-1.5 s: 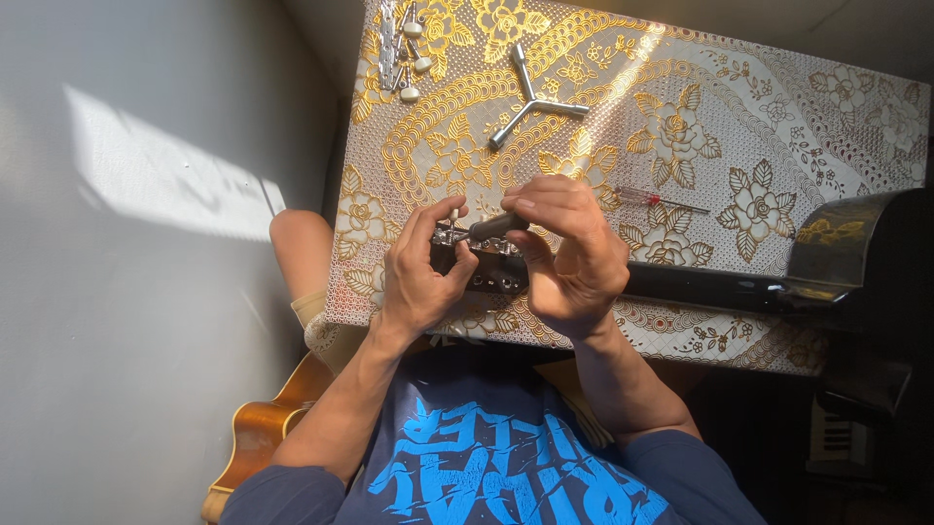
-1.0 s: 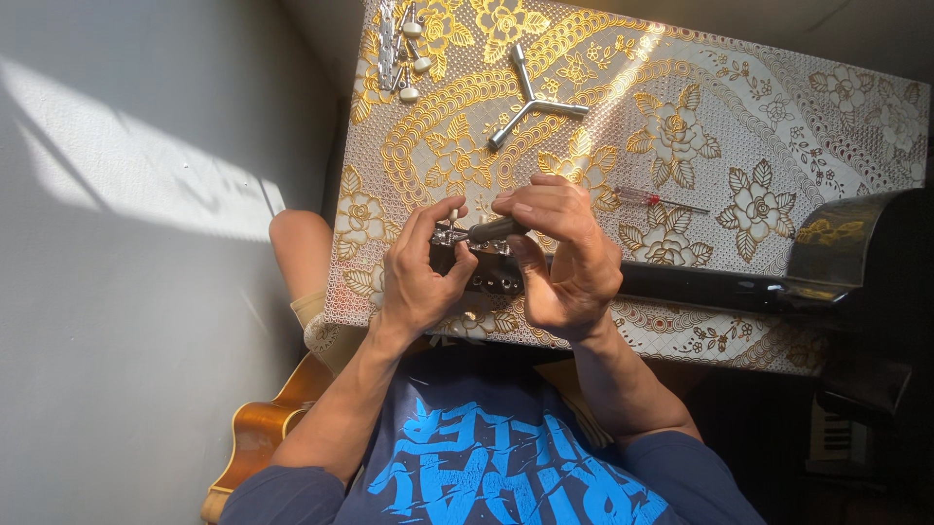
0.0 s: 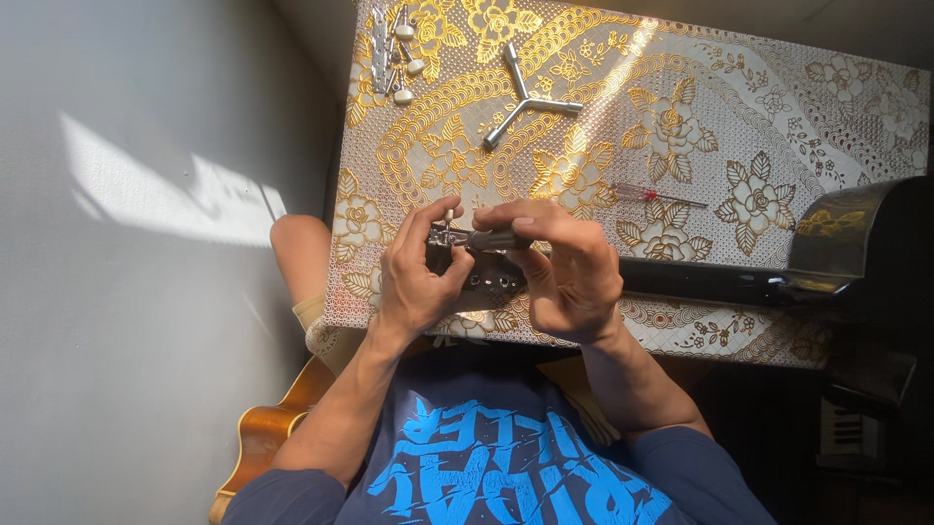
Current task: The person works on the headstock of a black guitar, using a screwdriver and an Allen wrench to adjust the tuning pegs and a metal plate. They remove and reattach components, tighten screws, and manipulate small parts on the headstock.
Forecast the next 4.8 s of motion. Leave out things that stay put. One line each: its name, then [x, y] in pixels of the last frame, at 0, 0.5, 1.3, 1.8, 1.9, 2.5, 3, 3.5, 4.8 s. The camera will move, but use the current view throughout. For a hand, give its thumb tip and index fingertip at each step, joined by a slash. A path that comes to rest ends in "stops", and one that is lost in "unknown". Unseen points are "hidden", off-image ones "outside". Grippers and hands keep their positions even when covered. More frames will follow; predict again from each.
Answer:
dark-handled screwdriver: [492, 241] [518, 225] [546, 208] stops
small metal tuner post: hidden hidden hidden [401, 224] [403, 219] [422, 146] [430, 127] [438, 109] [438, 109]
small tuner gear with screw: hidden [447, 238] [447, 235] [453, 237] [456, 237] [503, 194] hidden hidden [446, 110]
left hand: [456, 250]/[457, 199] [455, 247]/[456, 198] [391, 251]/[419, 205] [400, 230]/[400, 194] [400, 223]/[401, 189] [420, 156]/[418, 145] [452, 24]/[447, 25] [439, 91]/[425, 98] [433, 243]/[434, 217]
right hand: [511, 249]/[514, 227] [506, 177]/[500, 177] [454, 239]/[451, 245] [462, 241]/[462, 247] [467, 239]/[463, 246] [509, 199]/[508, 202] [511, 54]/[514, 68] [470, 100]/[476, 110] [452, 218]/[447, 221]

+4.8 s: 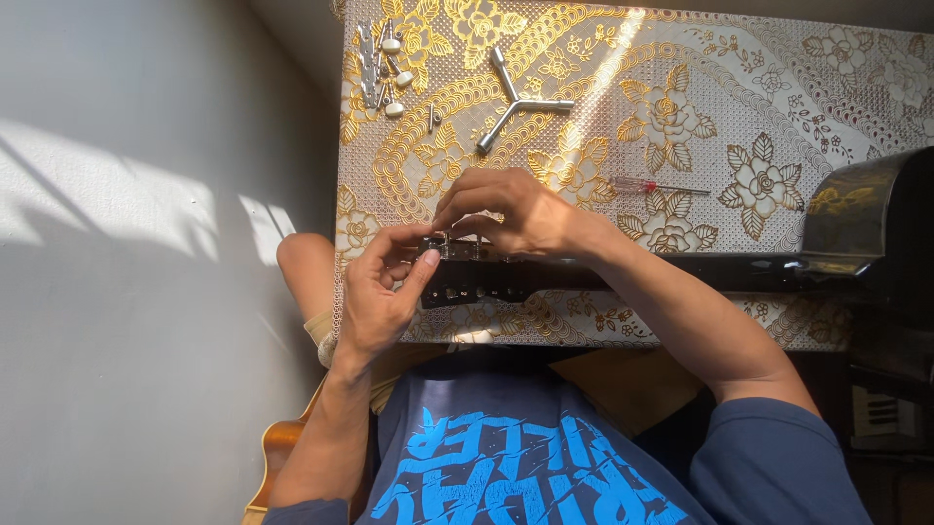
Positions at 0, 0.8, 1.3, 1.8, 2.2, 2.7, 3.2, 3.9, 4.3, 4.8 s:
dark-handled screwdriver: [545, 209] [545, 209] [545, 209] [540, 187] [550, 222] [536, 239] [532, 239] [517, 241] [512, 229] [520, 235]
tuning key with white knob: [445, 236] [451, 117] [443, 111] stops
left hand: [431, 254]/[431, 228] [435, 252]/[442, 235] [435, 255]/[442, 238] [439, 256]/[446, 226] [462, 261]/[436, 217] [465, 256]/[447, 225] [464, 252]/[446, 228] [465, 258]/[448, 224] [462, 252]/[448, 229] [465, 254]/[453, 234]
right hand: [448, 227]/[443, 231] [465, 100]/[443, 102] [464, 107]/[475, 119] [529, 194]/[515, 170] [556, 232]/[588, 173] [539, 251]/[559, 206] [528, 250]/[547, 211] [509, 257]/[523, 231] [516, 249]/[526, 228] [524, 243]/[525, 226]

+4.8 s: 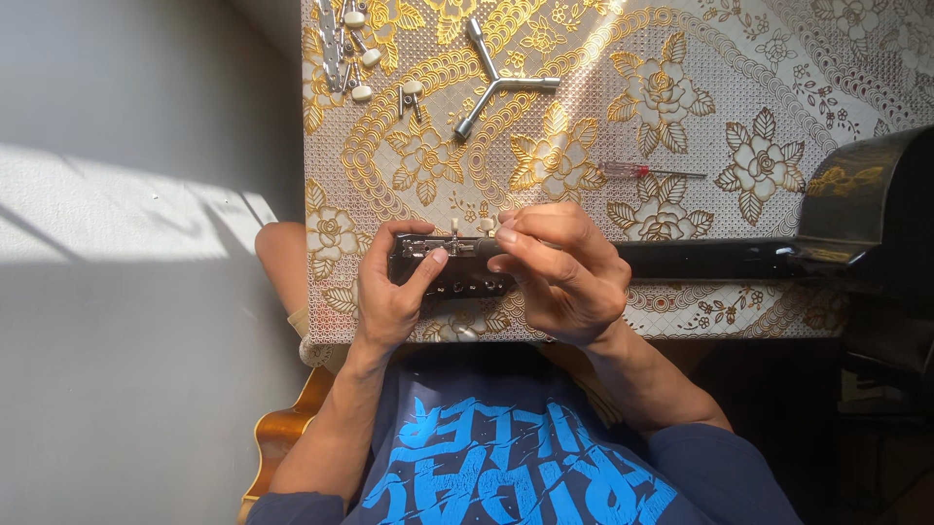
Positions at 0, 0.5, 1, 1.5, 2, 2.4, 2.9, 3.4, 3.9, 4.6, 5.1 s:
dark-handled screwdriver: [492, 248] [488, 260] [475, 266] [483, 258] [482, 262] [484, 260] [488, 263] stops
right hand: [497, 256]/[496, 240] [493, 272]/[498, 252] [489, 287]/[487, 271] [492, 263]/[505, 236] [484, 276]/[500, 250] [491, 278]/[503, 256] [493, 268]/[505, 252] [496, 271]/[508, 240] [497, 273]/[495, 255] [489, 278]/[498, 262] [497, 274]/[506, 247]

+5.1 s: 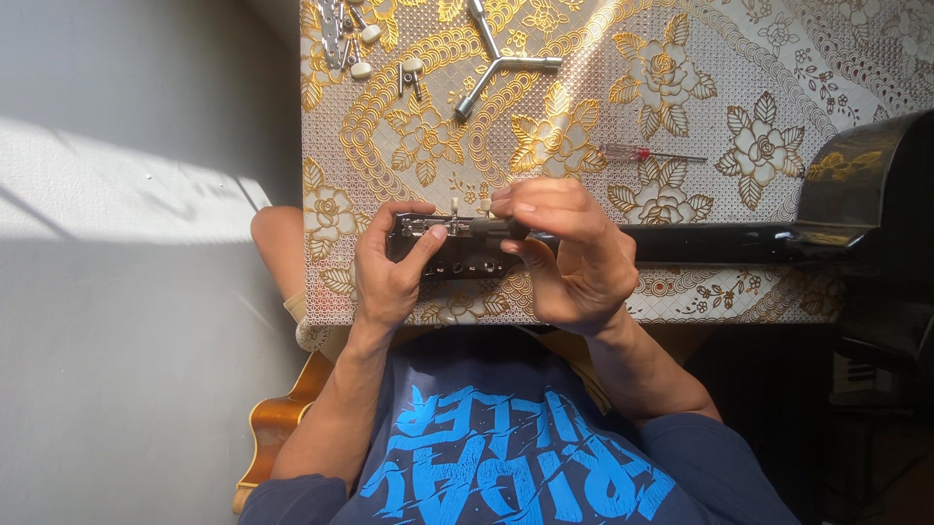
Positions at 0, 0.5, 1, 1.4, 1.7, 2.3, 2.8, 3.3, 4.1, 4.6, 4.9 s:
left hand: [442, 230]/[431, 213] [441, 231]/[432, 214] [442, 230]/[431, 212] [442, 229]/[431, 212] [443, 230]/[432, 213] [443, 231]/[434, 214] [442, 231]/[430, 213] [425, 217]/[433, 200] [465, 233]/[471, 221] stops
right hand: [500, 241]/[510, 212] [490, 239]/[499, 217] [488, 245]/[510, 218] [491, 240]/[504, 219] [492, 247]/[509, 220] [499, 237]/[508, 220] [514, 233]/[517, 212] [496, 242]/[508, 222] [505, 239]/[502, 225] [507, 246]/[500, 232] [505, 241]/[516, 224]

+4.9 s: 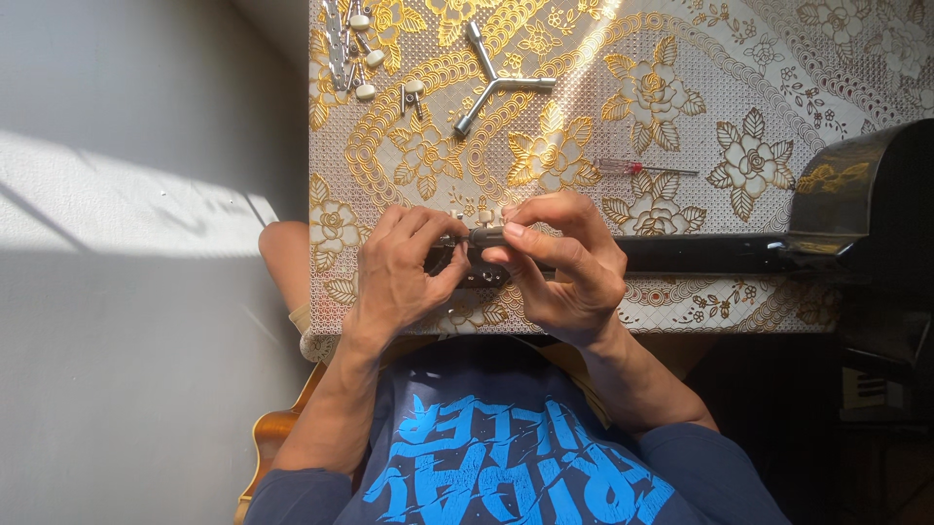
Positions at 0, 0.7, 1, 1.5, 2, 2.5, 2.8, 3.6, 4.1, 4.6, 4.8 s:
dark-handled screwdriver: [489, 236] [490, 242] [487, 243] [488, 233] [489, 231] [519, 175] hidden hidden hidden [553, 193] [553, 193]
small metal tuner post: hidden hidden hidden hidden hidden hidden hidden hidden [435, 216] [446, 170] [471, 148]
left hand: [460, 243]/[467, 239] [460, 244]/[467, 240] [462, 244]/[465, 240] [462, 239]/[464, 232] [461, 239]/[465, 232] [464, 238]/[464, 231] [460, 237]/[461, 230] [439, 220]/[425, 210] [405, 210]/[394, 203] [381, 210]/[367, 199] [360, 202]/[345, 188]
right hand: [497, 248]/[506, 231] [494, 251]/[500, 232] [492, 254]/[498, 231] [494, 242]/[504, 221] [508, 237]/[497, 216] [519, 172]/[510, 160] [504, 185]/[501, 177] [457, 208]/[440, 204] [453, 211]/[441, 211] [461, 170]/[461, 167] [484, 153]/[489, 143]

